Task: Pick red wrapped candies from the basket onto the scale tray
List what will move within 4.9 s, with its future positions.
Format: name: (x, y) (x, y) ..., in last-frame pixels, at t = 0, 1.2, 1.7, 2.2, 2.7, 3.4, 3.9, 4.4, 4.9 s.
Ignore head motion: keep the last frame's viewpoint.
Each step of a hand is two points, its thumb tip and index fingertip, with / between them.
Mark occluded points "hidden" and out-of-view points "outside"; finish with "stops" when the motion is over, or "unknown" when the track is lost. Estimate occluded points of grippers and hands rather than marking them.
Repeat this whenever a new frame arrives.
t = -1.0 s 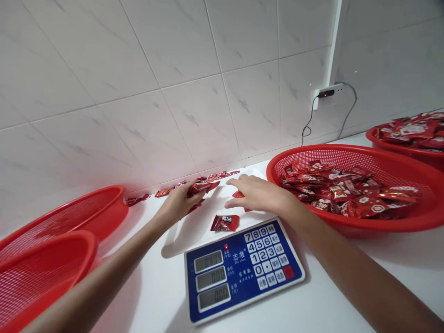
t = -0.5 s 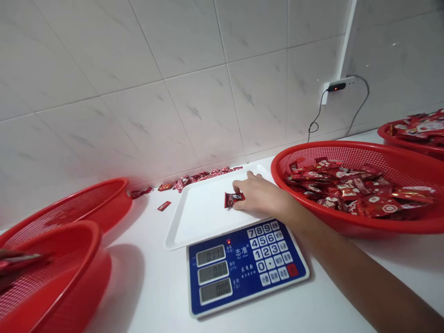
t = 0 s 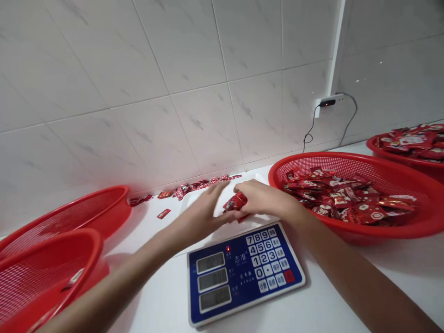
handful of red wrapped candies: hidden hidden (257, 168) (236, 191) (234, 189) (227, 212) stops
long red packet with striped ends: hidden hidden hidden hidden hidden (232, 164) (233, 160) (233, 158) (209, 188)
small red and black wrapped candy: hidden hidden hidden hidden hidden (247, 167) (254, 159) (257, 158) (250, 165)
right hand: (245, 210)/(236, 201) (292, 201)/(282, 198) (245, 174)/(246, 161) (230, 203)/(225, 182) (226, 190)/(225, 177) (235, 170)/(230, 161) (233, 159)/(235, 141) (231, 154)/(237, 135) (232, 167)/(230, 157)

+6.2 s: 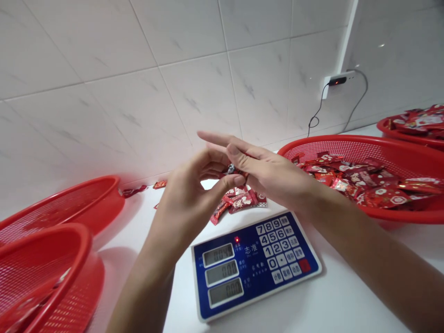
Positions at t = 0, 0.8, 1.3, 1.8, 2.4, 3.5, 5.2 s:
small red and black wrapped candy: (234, 171) (220, 189) stops
long dark red candy packet: hidden hidden hidden hidden (254, 211) (237, 187) hidden
left hand: (243, 176)/(240, 165) (213, 170)/(211, 169) (165, 135)/(181, 143) (175, 146)/(188, 150) (253, 205)/(256, 197) (238, 182)/(237, 183) (202, 191)/(199, 194)
right hand: (223, 142)/(197, 132) (243, 119)/(226, 115) (334, 123)/(319, 124) (330, 194)/(332, 200) (254, 234)/(248, 236) (318, 192)/(313, 195) (248, 156)/(254, 158)

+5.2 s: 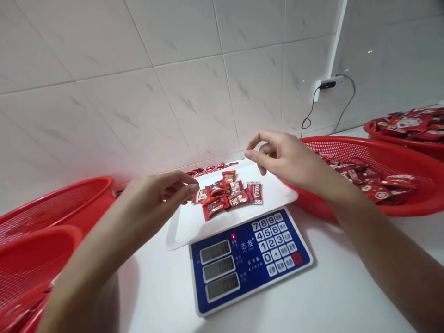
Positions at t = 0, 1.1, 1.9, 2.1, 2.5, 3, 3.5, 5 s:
handful of red wrapped candies: (226, 195) (226, 195) (225, 193) (227, 194) (230, 185) (220, 186) (219, 186) (232, 183)
left hand: (200, 190)/(197, 193) (211, 175)/(208, 171) (227, 197)/(218, 192) (224, 206)/(219, 209) (216, 197)/(213, 206) (210, 166)/(203, 169) (213, 179)/(204, 182) (238, 187)/(232, 179)
right hand: (244, 156)/(249, 158) (243, 164)/(243, 161) (244, 203)/(240, 196) (243, 204)/(239, 200) (243, 179)/(242, 174) (234, 186)/(227, 184) (238, 199)/(235, 178) (255, 188)/(248, 180)

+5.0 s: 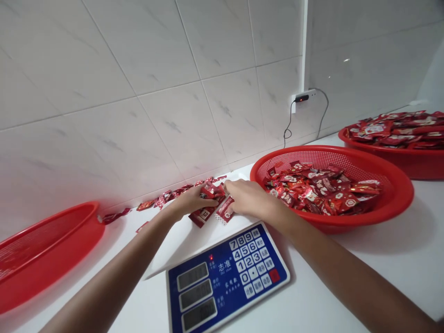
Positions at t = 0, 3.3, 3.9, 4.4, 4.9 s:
orange-red wrapped candy: hidden (230, 160) (234, 171) hidden hidden
left hand: (218, 205)/(213, 198) (149, 204)/(149, 197) (195, 201)/(195, 192) (169, 201)/(171, 194) (177, 216)/(182, 206)
right hand: (232, 207)/(226, 198) (229, 156)/(233, 155) (233, 165)/(234, 166) (288, 208)/(272, 200) unknown

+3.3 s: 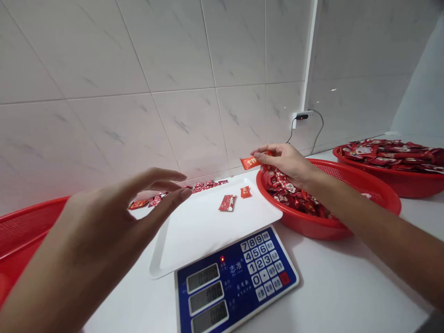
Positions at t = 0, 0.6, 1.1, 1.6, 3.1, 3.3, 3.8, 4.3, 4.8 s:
orange-red wrapped candy: (250, 162) (256, 171) hidden hidden hidden hidden hidden hidden hidden
bunch of red candy packets: hidden hidden hidden hidden (233, 205) (233, 209) (242, 180) (240, 198) (240, 206)
red and black wrapped candy: hidden hidden hidden hidden (216, 190) (207, 188) (197, 196) (196, 213) (196, 213)
orange wrapped candy: hidden hidden hidden hidden hidden hidden hidden (229, 184) (225, 193)
left hand: (189, 191)/(180, 187) (228, 194)/(219, 187) (205, 192)/(198, 187) (218, 205)/(212, 198) (204, 204)/(194, 212) (216, 188)/(212, 187) (196, 194)/(196, 195) (193, 192)/(198, 196) (213, 178)/(213, 195)
right hand: (251, 157)/(252, 157) (258, 166)/(255, 167) (296, 212)/(279, 205) unknown

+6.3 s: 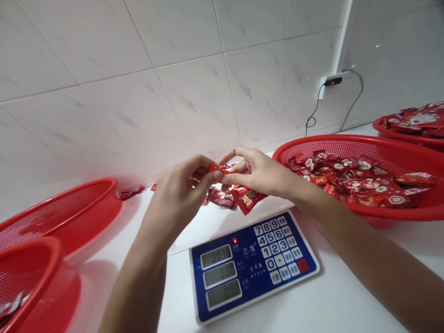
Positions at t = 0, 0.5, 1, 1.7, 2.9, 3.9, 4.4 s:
bunch of red candy packets: (248, 196) (239, 176) (231, 173) (232, 168) (215, 186) hidden hidden
orange wrapped candy: (217, 171) (209, 210) (210, 206) stops
bunch of red and maroon candies: hidden hidden hidden hidden (304, 151) (251, 160) (255, 152)
dark wrapped candy: hidden hidden hidden hidden hidden (217, 172) (227, 182)
left hand: (219, 172)/(219, 176) (208, 207)/(206, 209) (227, 179)/(228, 176) (224, 176)/(225, 170) (196, 169)/(198, 171) (214, 178)/(213, 169) (213, 161)/(210, 150)
right hand: (216, 182)/(219, 166) (232, 176)/(228, 156) (223, 152)/(221, 149) (224, 163)/(223, 167) (314, 148)/(302, 154) (255, 161)/(241, 159) (263, 154)/(247, 152)

